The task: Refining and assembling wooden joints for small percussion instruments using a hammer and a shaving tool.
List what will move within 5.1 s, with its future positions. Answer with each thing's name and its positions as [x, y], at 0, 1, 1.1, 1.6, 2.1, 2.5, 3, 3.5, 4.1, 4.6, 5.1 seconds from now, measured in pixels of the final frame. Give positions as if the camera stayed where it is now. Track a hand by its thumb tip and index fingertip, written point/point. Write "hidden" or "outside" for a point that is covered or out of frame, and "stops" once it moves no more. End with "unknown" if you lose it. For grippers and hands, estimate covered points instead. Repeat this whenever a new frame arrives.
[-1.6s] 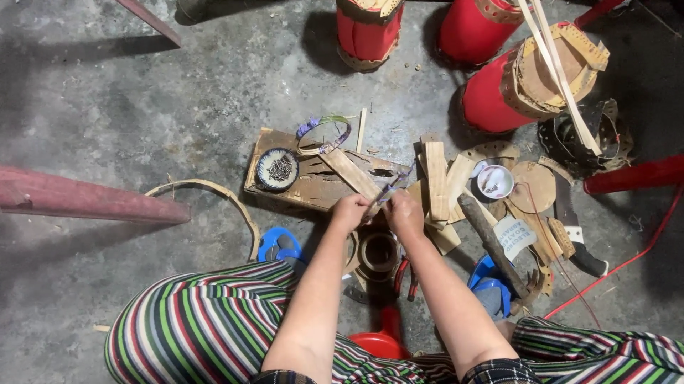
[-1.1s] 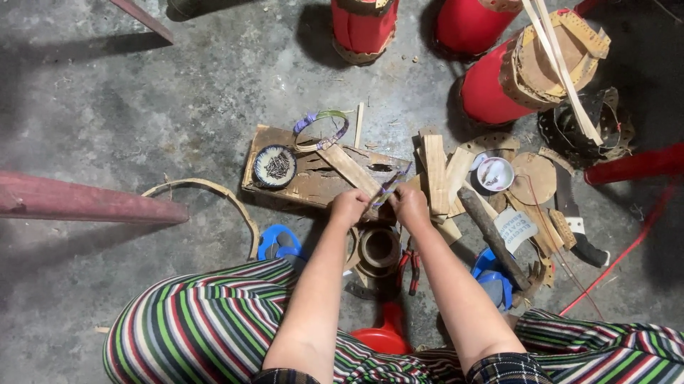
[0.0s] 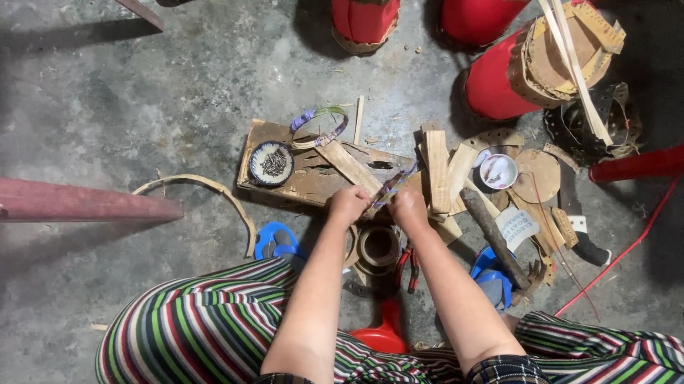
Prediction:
wooden slat frame with two purple-wrapped hoops: [349, 167] [336, 169] [335, 168] [335, 167] [338, 168] [344, 164] [344, 157] stops
claw hammer with wooden handle: [496, 242] [496, 242] [496, 242] [496, 242] [496, 242] [496, 242] [498, 253] [552, 258] [419, 250] [418, 245] [419, 243]
left hand: [368, 204]/[369, 202] [361, 200]/[365, 198] [362, 200]/[364, 198] [362, 201]/[366, 201] [363, 199]/[368, 199] [371, 196]/[374, 196] [374, 188]/[374, 194] stops
right hand: [388, 194]/[396, 201] [372, 196]/[376, 199] [372, 200]/[374, 200] [371, 202]/[378, 203] [369, 193]/[369, 197] [389, 205]/[389, 207] [511, 246]/[499, 252] [564, 249]/[539, 215] [401, 241]/[407, 233] [397, 236]/[407, 232] [397, 235]/[408, 231]

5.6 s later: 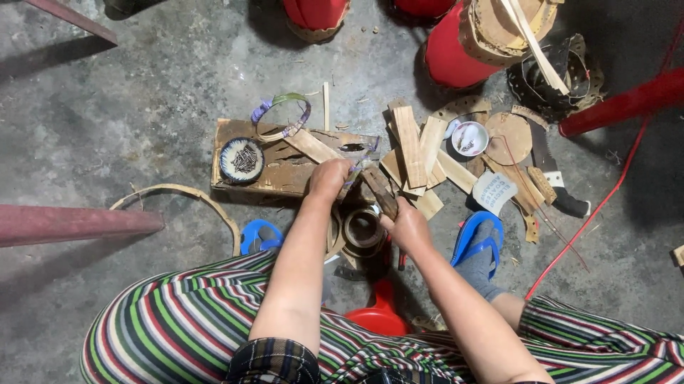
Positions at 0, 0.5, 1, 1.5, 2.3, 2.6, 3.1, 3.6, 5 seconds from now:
claw hammer with wooden handle: [399, 220] [398, 219] [394, 219] [398, 218] [398, 215] [396, 215] [410, 213] [448, 207] [635, 164]
left hand: [347, 173]/[352, 176] [345, 174]/[349, 179] [350, 167]/[345, 173] [347, 164]/[347, 167] [349, 188]/[345, 183] [343, 187]/[341, 180] [346, 191]/[342, 187] [341, 193]/[341, 193] [342, 204]/[341, 201]
right hand: [381, 219]/[394, 211] [380, 216]/[394, 208] [375, 216]/[390, 208] [381, 213]/[394, 206] [381, 208]/[396, 203] [376, 205]/[391, 201] [393, 209]/[402, 207] [435, 181]/[442, 189] [626, 185]/[629, 154]

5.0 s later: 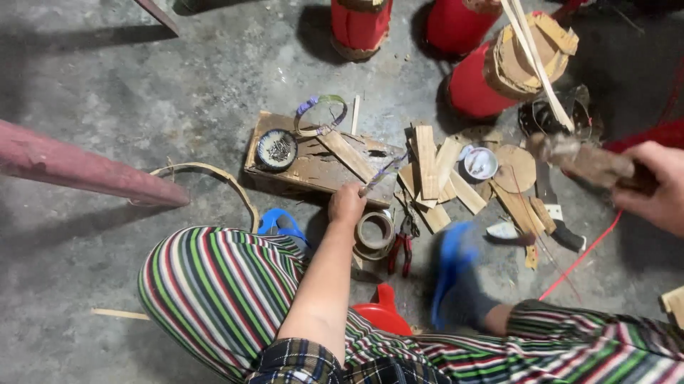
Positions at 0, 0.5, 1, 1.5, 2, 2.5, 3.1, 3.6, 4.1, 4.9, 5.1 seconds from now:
claw hammer with wooden handle: [625, 173] [454, 201] [431, 188] [512, 144] [470, 133] [459, 130] [467, 139] [456, 196] [432, 223] [421, 204] [421, 204]
right hand: [617, 194]/[620, 168] [437, 211]/[439, 195] [420, 202]/[424, 184] [498, 161]/[503, 151] [421, 148]/[431, 154] [414, 155]/[426, 163] [428, 146]/[434, 152] [440, 216]/[448, 204] [427, 237]/[435, 223] [382, 187]/[387, 180] [386, 190]/[392, 186]

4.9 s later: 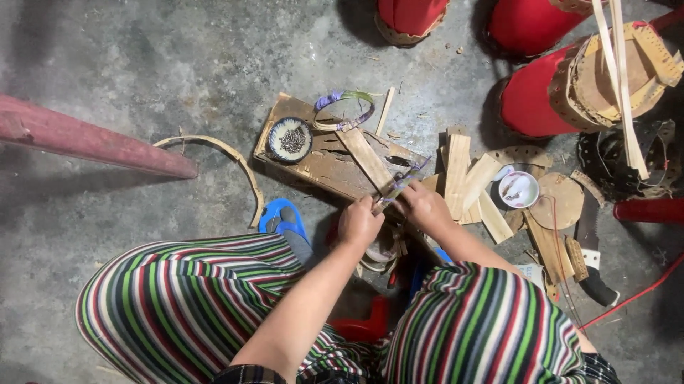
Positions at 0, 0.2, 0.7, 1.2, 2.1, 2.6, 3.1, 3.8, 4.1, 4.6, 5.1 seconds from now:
wooden slat frame with two purple-wrapped hoops: [367, 159] [366, 160] [367, 160] [367, 162] [367, 164] [367, 162] [372, 168] [385, 179] [377, 177] [375, 173] [377, 171]
left hand: [375, 213]/[373, 213] [377, 214]/[372, 213] [376, 214]/[372, 214] [374, 213]/[371, 215] [331, 133]/[317, 114] [320, 140]/[309, 123] [370, 170]/[382, 162] [381, 182]/[386, 169] [401, 223]/[411, 188] [411, 222]/[407, 211] [410, 219]/[405, 213]
right hand: [393, 200]/[400, 195] [396, 203]/[405, 200] [391, 204]/[391, 186] [392, 201]/[392, 192] [396, 202]/[397, 200] [391, 189]/[397, 194] [398, 203]/[402, 202] [423, 197]/[424, 190] [418, 198]/[418, 189] [422, 196]/[425, 196] [416, 196]/[421, 189]

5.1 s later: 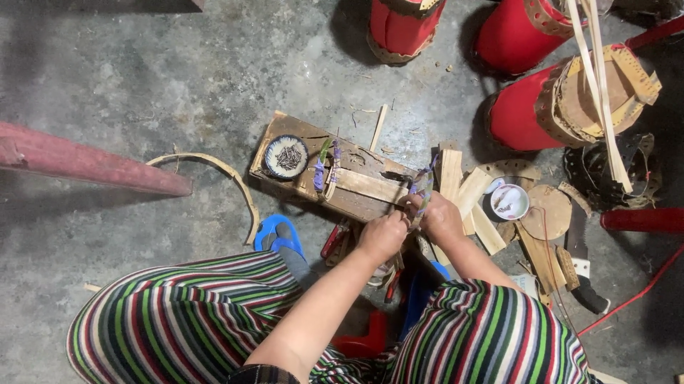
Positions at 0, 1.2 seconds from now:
claw hammer with wooden handle: [424, 247] [433, 259]
left hand: [404, 231]/[399, 225] [384, 228]/[385, 222]
right hand: [408, 208]/[413, 202] [403, 268]/[415, 255]

